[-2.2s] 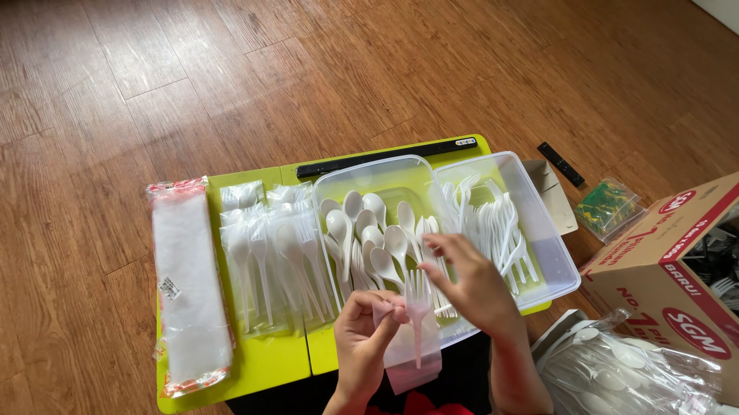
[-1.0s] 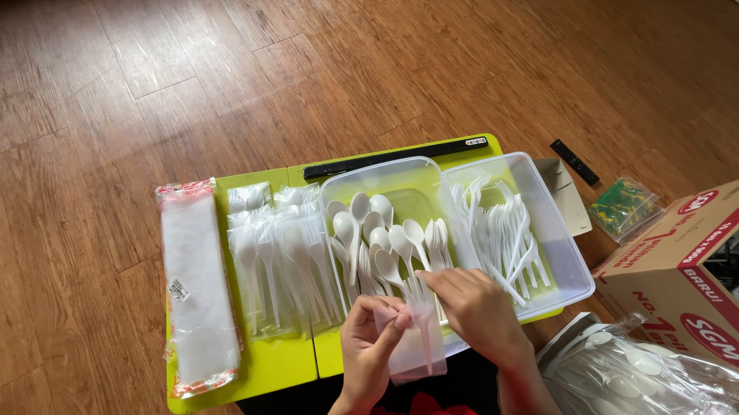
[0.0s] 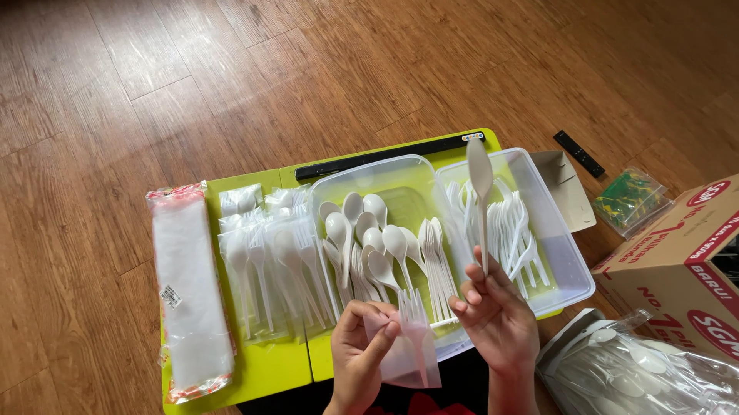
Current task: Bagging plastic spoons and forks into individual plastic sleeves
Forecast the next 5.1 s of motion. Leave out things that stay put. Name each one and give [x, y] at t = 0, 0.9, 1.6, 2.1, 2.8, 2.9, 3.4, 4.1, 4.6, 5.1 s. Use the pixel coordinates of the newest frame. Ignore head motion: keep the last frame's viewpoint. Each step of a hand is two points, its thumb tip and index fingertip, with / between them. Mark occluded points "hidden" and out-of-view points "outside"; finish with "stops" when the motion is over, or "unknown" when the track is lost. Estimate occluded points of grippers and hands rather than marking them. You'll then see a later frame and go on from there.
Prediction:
clear plastic sleeve: [406, 352] [407, 358] [410, 364] [413, 372] [407, 376] [407, 374] [407, 372] [413, 363] [415, 380] [405, 389]
white plastic fork: [416, 331] [420, 334] [425, 346] [433, 354] [420, 367] [420, 367] [422, 363] [427, 352] [423, 371] [420, 376]
white plastic spoon: [482, 194] [379, 303] [360, 299] [379, 297] [511, 281] [498, 281] [445, 284] [408, 308] [402, 332] [395, 362]
left hand: [395, 324]/[381, 329] [400, 325]/[390, 328] [407, 329]/[391, 333] [420, 331]/[403, 339] [420, 337]/[406, 332] [418, 338]/[405, 333] [415, 333]/[406, 326] [409, 331]/[401, 323] [408, 344]/[397, 337] [406, 361]/[397, 343]
right hand: [490, 283]/[477, 251] [426, 337]/[414, 332] [422, 300]/[395, 255] [395, 332]/[375, 278] [509, 294]/[540, 276] [493, 294]/[527, 275] [434, 307]/[460, 284] [416, 309]/[412, 271] [408, 346]/[405, 304] [418, 376]/[419, 358]

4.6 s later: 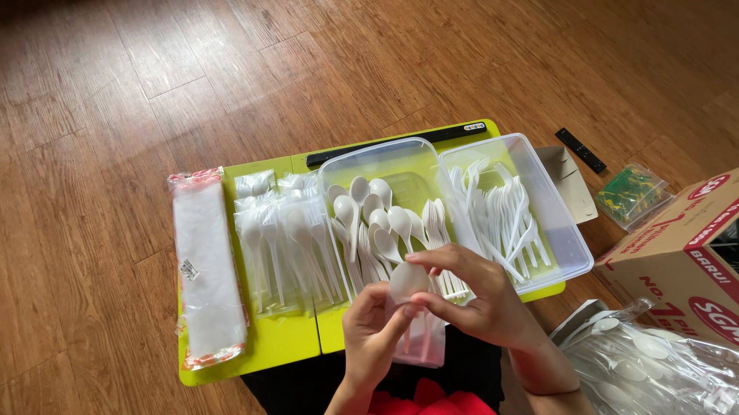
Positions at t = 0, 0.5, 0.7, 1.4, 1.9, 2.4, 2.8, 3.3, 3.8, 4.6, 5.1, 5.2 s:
clear plastic sleeve: [420, 334] [412, 337] [407, 328] [401, 343] [409, 332] [400, 313] [396, 324] [399, 297] [407, 295] [401, 294] [387, 287] [388, 293]
white plastic fork: [428, 326] [426, 330] [425, 331] [421, 336] [419, 333] [418, 331] [417, 329] [419, 314] [425, 309] [422, 306] [410, 308] [408, 313]
white plastic spoon: [409, 293] [403, 315] [401, 321] [395, 341] [400, 343] [394, 327] [396, 336] [394, 325] [395, 313] [387, 316] [379, 316] [378, 320]
left hand: [414, 307]/[404, 302] [413, 315]/[404, 299] [408, 319]/[404, 310] [417, 368]/[404, 341] [405, 362]/[401, 332] [402, 356]/[393, 314] [378, 336]/[390, 330] [390, 359]/[383, 296] [400, 335]/[386, 323] [397, 332]/[389, 332] [380, 329]/[369, 323] [380, 334]/[368, 326]
right hand: [414, 299]/[411, 260] [424, 322]/[424, 308] [416, 335]/[417, 310] [433, 337]/[438, 329] [456, 302]/[467, 291] [414, 326]/[411, 268] [412, 328]/[420, 326] [413, 330]/[420, 326] [405, 338]/[404, 310] [413, 318]/[410, 314] [417, 323]/[403, 281] [414, 324]/[412, 300]

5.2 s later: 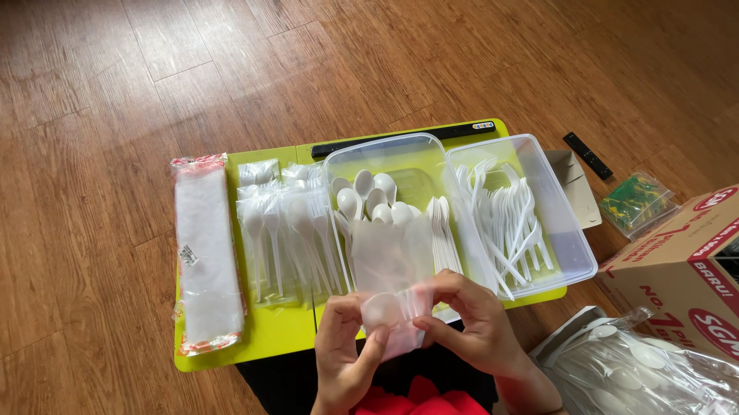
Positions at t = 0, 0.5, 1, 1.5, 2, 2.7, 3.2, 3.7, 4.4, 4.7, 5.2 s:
clear plastic sleeve: [394, 288] [400, 304] [402, 302] [401, 304] [393, 311] [403, 300] [401, 282] [404, 277] [404, 278] [396, 290] [398, 323]
white plastic fork: [413, 309] [414, 322] [413, 322] [411, 321] [406, 327] [413, 319] [417, 308] [415, 299] [421, 301] [417, 304] [413, 320]
white plastic spoon: [382, 315] [390, 326] [389, 327] [388, 327] [385, 331] [390, 327] [395, 311] [389, 302] [394, 308] [390, 311] [388, 328]
left hand: [384, 329]/[371, 320] [407, 342]/[388, 318] [378, 327]/[389, 322] [376, 323]/[379, 321] [394, 333]/[386, 327] [389, 332]/[395, 319] [377, 300]/[358, 285] [397, 306]/[387, 271] [398, 322]/[390, 273] [393, 322]/[390, 294] [393, 336]/[384, 318]
right hand: [418, 321]/[418, 296] [427, 329]/[424, 316] [426, 335]/[429, 322] [421, 329]/[422, 304] [419, 326]/[431, 322] [407, 333]/[409, 316] [419, 291]/[453, 270] [436, 284]/[427, 276] [417, 313]/[410, 274] [411, 312]/[414, 290] [411, 331]/[415, 314]

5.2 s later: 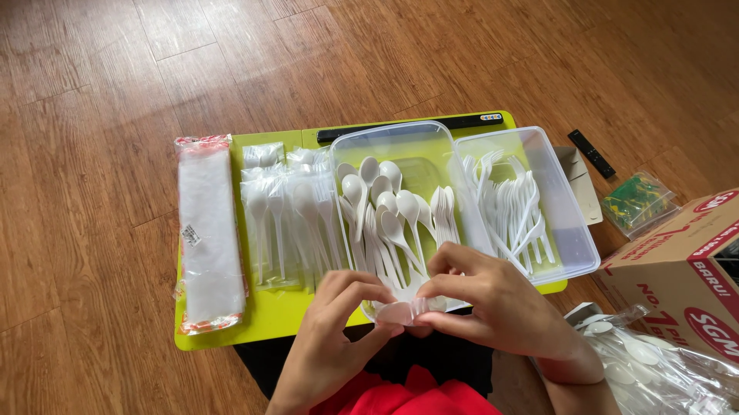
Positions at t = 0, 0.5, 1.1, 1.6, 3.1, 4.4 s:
clear plastic sleeve: [404, 309] [397, 309] [391, 304] [376, 311] [269, 221] [272, 246]
white plastic fork: [419, 307] [406, 307] [400, 298] [387, 296] [270, 208] [272, 228]
white plastic spoon: [394, 314] [378, 311] [372, 300] [360, 300] [251, 213] [253, 229]
left hand: [399, 322]/[390, 304] [378, 323]/[381, 309] [377, 313]/[375, 288] [369, 321]/[368, 300] [275, 232]/[269, 214] [170, 316]/[156, 317]
right hand: [418, 318]/[422, 301] [417, 316]/[412, 300] [410, 295]/[409, 280] [383, 304]/[393, 294] [364, 285]/[361, 271] [361, 294]/[358, 284]

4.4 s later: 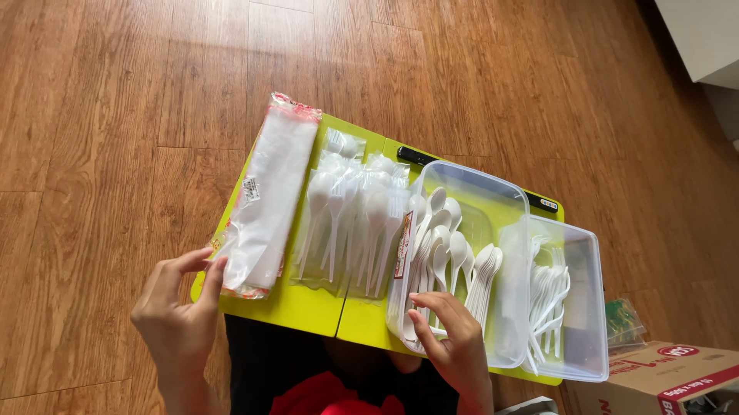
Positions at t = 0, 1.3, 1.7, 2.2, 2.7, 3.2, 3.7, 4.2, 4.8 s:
clear plastic sleeve: [240, 259] [470, 372] [475, 355] [480, 350] [475, 347] [471, 351] [472, 335] [475, 336] [473, 342]
white plastic fork: hidden hidden hidden hidden [575, 286] [673, 312] [623, 320] [587, 313] [558, 287]
left hand: [220, 258]/[208, 254] [485, 355]/[472, 350] [502, 356]/[482, 337] [493, 328]/[480, 331] [489, 319]/[474, 328] [478, 312]/[468, 320] [495, 331]/[473, 318] [501, 335]/[482, 320] [495, 333]/[483, 319]
right hand: [412, 314]/[413, 303] [522, 354]/[496, 347] [533, 302]/[543, 288] [528, 311]/[526, 300] [592, 330]/[592, 316] [614, 344]/[610, 331] [549, 327]/[548, 318] [519, 324]/[525, 316] [510, 313]/[516, 303]

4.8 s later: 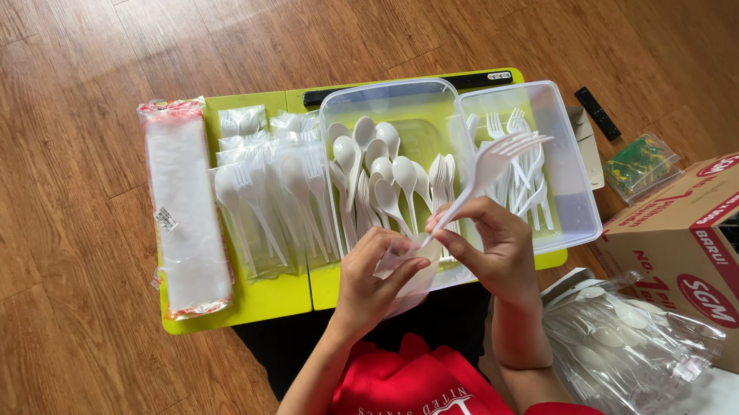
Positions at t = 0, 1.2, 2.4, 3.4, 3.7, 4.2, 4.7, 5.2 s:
clear plastic sleeve: [408, 277] [409, 281] [413, 260] [408, 269] [408, 271] stops
white plastic fork: [476, 184] [440, 226] [420, 222] [421, 215] stops
white plastic spoon: hidden hidden hidden [531, 183] [516, 198] [473, 200] [504, 187] [494, 188]
left hand: [428, 259]/[412, 250] [430, 263]/[420, 259] [419, 248]/[407, 249] [419, 246]/[408, 246] [424, 253]/[410, 248] stops
right hand: [433, 234]/[438, 221] [456, 221]/[470, 192] [407, 239]/[400, 231] [487, 187]/[481, 186] [473, 214]/[467, 207] [444, 224]/[439, 220] [472, 206]/[460, 201] [462, 210]/[451, 206]

